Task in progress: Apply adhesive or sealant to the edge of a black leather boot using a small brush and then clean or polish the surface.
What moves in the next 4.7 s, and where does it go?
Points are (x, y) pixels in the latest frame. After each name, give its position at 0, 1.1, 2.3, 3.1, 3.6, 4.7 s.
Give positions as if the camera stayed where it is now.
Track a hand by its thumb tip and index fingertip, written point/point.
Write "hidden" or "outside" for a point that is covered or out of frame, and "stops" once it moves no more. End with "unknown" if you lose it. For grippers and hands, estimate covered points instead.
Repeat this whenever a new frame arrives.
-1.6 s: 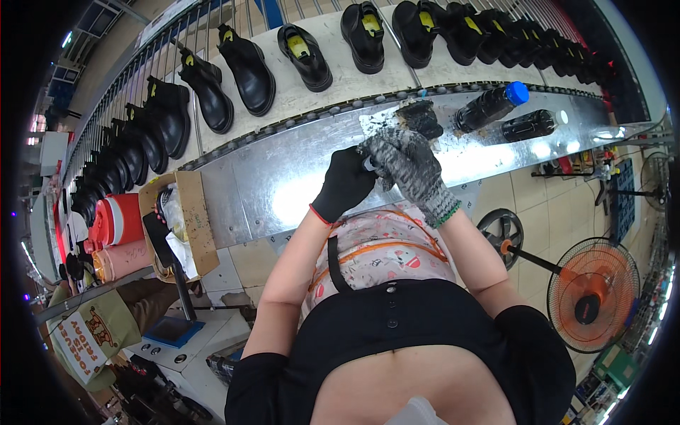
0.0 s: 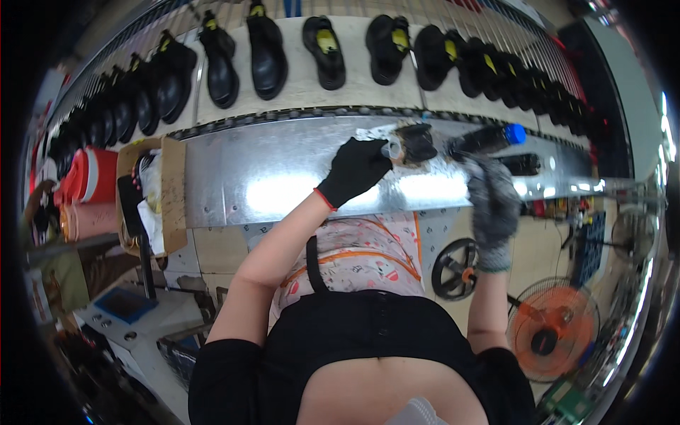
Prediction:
black leather ankle boot: (267, 55) (267, 55) (270, 76) (305, 169) (315, 154) (322, 156)
brush pen with black tip and clear barrel: (391, 150) (452, 182) (423, 200) (423, 192) (437, 197) (402, 160)
left hand: (398, 157)/(387, 158) (428, 184)/(427, 171) (265, 53)/(255, 48) (294, 97)/(308, 116) (223, 151)/(290, 143) (244, 171)/(311, 161)
right hand: (487, 182)/(487, 163) (464, 195)/(471, 177) (414, 207)/(412, 201) (410, 206)/(425, 186) (439, 209)/(440, 201) (420, 205)/(400, 162)

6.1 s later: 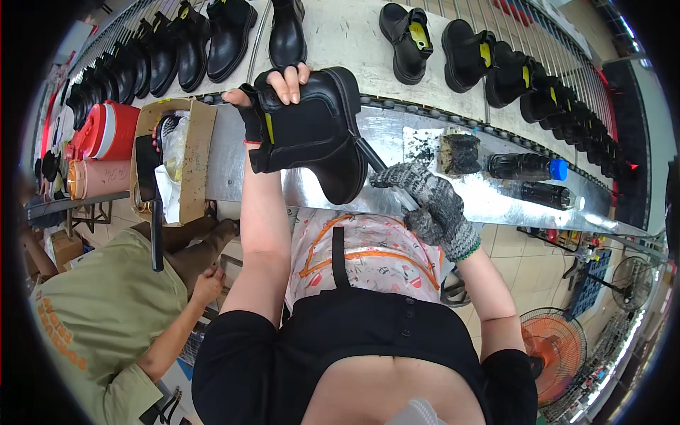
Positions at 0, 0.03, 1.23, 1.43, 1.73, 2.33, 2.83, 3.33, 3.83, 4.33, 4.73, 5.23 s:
black leather ankle boot: (313, 130) (311, 128) (317, 124) (322, 128) (335, 144) (356, 169) (354, 171) (361, 166) (354, 168) (354, 164) (341, 166) (339, 164)
brush pen with black tip and clear barrel: (387, 176) (386, 176) (413, 202) (422, 198) (426, 192) (421, 204) (429, 230) (444, 254) (489, 206) (433, 200) stops
left hand: (216, 101)/(283, 105) (215, 100)/(281, 103) (258, 73)/(265, 71) (276, 88)/(268, 82) (308, 131)/(271, 121) (336, 203)/(309, 177) (341, 227)/(330, 206) (358, 211)/(337, 187) (342, 217)/(331, 192) (347, 220)/(329, 190) (336, 219)/(309, 196) (339, 231)/(334, 228)
right hand: (393, 217)/(382, 178) (395, 216)/(383, 180) (462, 183)/(408, 182) (467, 179)/(417, 178) (468, 180)/(423, 173) (418, 198)/(407, 186) (427, 215)/(409, 208) (448, 275)/(431, 248) (472, 221)/(474, 208) (400, 179)/(404, 159) (374, 182)/(381, 165) (369, 185)/(376, 168)

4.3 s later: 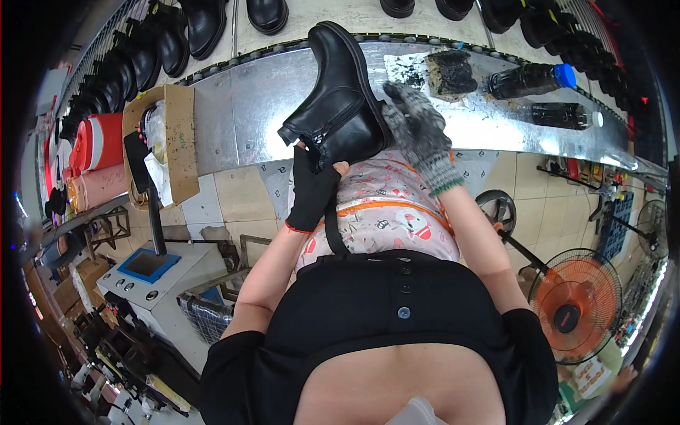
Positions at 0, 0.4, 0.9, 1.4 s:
black leather ankle boot: (338, 104) (326, 110) (323, 107) (324, 113)
left hand: (341, 164)/(319, 138) (331, 166)/(300, 149) (337, 179)/(331, 177) (301, 155)/(281, 141)
right hand: (390, 108)/(391, 88) (363, 118)/(370, 101) (357, 122)/(365, 106) (365, 116)/(366, 104)

